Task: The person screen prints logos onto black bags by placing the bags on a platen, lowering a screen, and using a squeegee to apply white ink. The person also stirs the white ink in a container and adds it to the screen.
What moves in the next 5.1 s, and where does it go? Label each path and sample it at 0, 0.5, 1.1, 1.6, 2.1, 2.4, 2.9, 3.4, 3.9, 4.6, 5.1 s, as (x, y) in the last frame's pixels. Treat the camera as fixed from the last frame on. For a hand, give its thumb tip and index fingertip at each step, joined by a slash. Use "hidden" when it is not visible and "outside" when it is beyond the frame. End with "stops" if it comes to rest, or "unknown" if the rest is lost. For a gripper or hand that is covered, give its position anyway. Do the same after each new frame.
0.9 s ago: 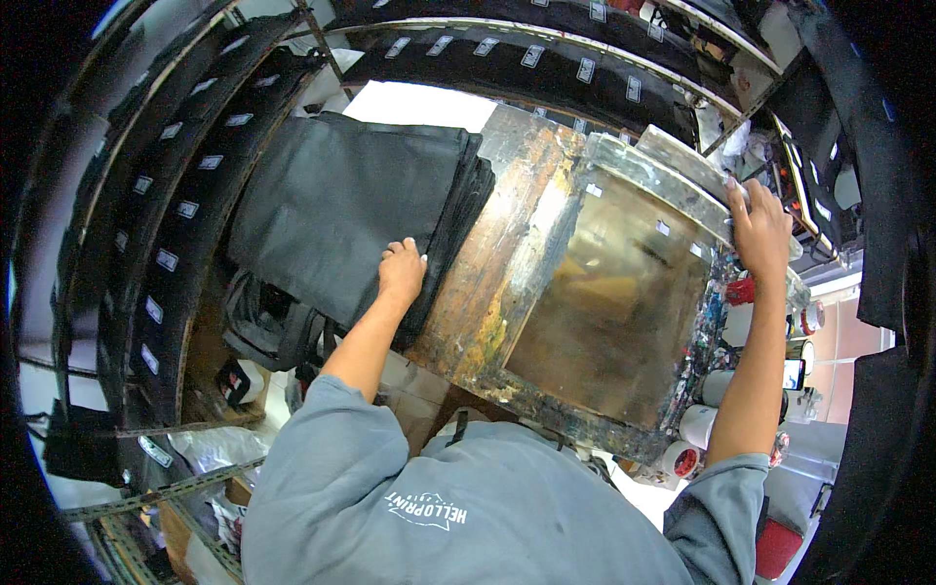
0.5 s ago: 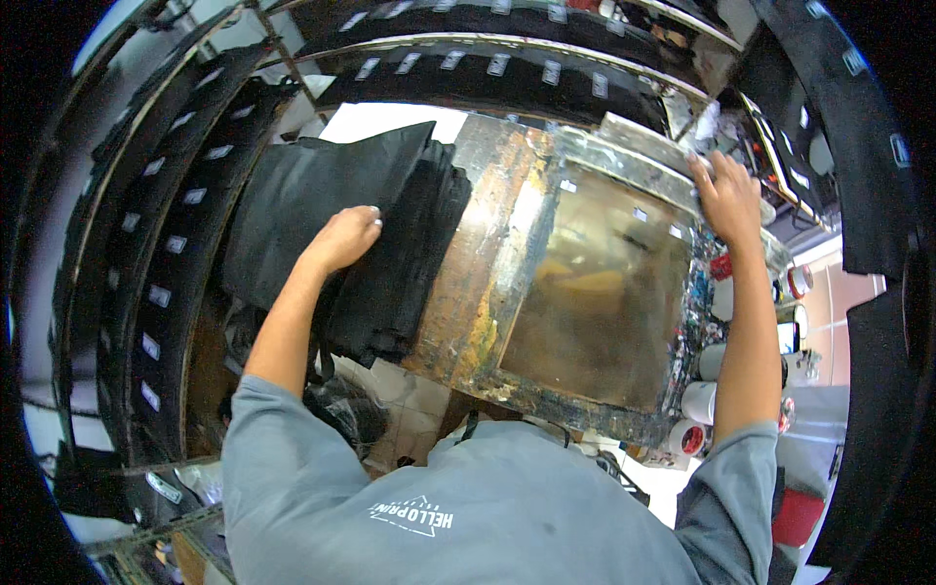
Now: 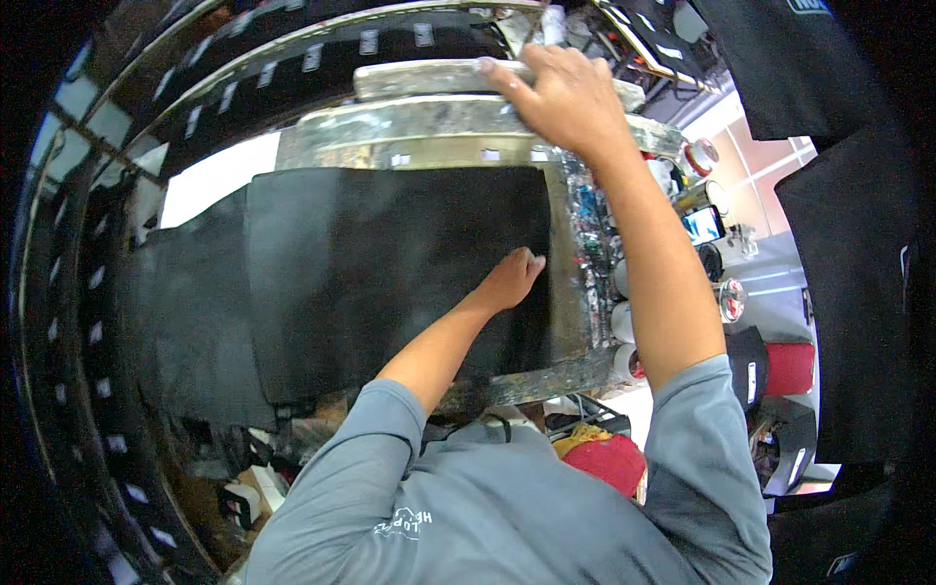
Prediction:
black tote bag: (398, 278) (452, 267) (459, 262) (455, 258) (459, 271) stops
screen printing frame: (475, 120) (487, 97) (481, 104) (486, 143) (472, 183) (468, 213) stops
wooden squeegee: (494, 78) (497, 55) (497, 63) (500, 99) (479, 172) (475, 224) (475, 243) (462, 177) (461, 182) (470, 267) (476, 285)
left hand: (531, 267)/(521, 258) (513, 301)/(503, 245) (504, 263)/(474, 211) (455, 326)/(424, 270) (299, 261)/(379, 218) (352, 316)/(404, 311) (363, 320)/(403, 321) (404, 263)/(394, 282) (431, 193)/(409, 183) (439, 279)/(416, 269) (437, 296)/(418, 287)
right hand: (483, 74)/(530, 71) (485, 36)/(535, 57) (483, 64)/(533, 63) (483, 103)/(532, 93) (490, 189)/(517, 155) (495, 240)/(496, 206) (491, 251)/(491, 228) (479, 189)/(476, 165) (500, 197)/(504, 182) (517, 276)/(514, 256) (548, 241)/(558, 225)

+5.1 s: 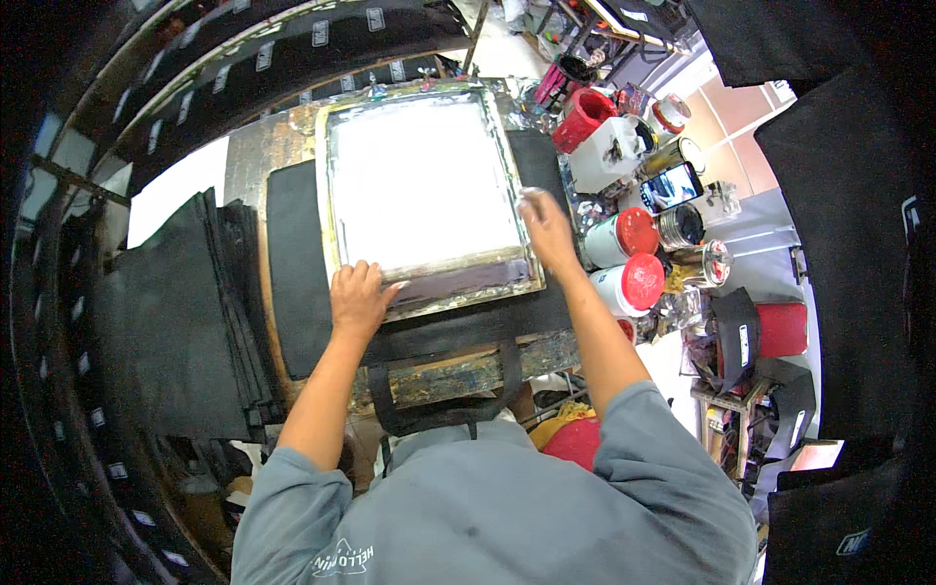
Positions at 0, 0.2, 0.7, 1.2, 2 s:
screen printing frame: (424, 197) (424, 197) (424, 197) (424, 197) (411, 180)
wooden squeegee: (436, 269) (437, 273) (440, 274) (432, 264) (424, 244)
left hand: (396, 285)/(375, 278) (393, 294)/(374, 282) (393, 296)/(373, 278) (398, 292)/(370, 261) (341, 304)/(294, 274)
right hand: (509, 214)/(518, 197) (522, 195)/(532, 190) (523, 206)/(532, 196) (444, 278)/(439, 251) (435, 261)/(451, 224)

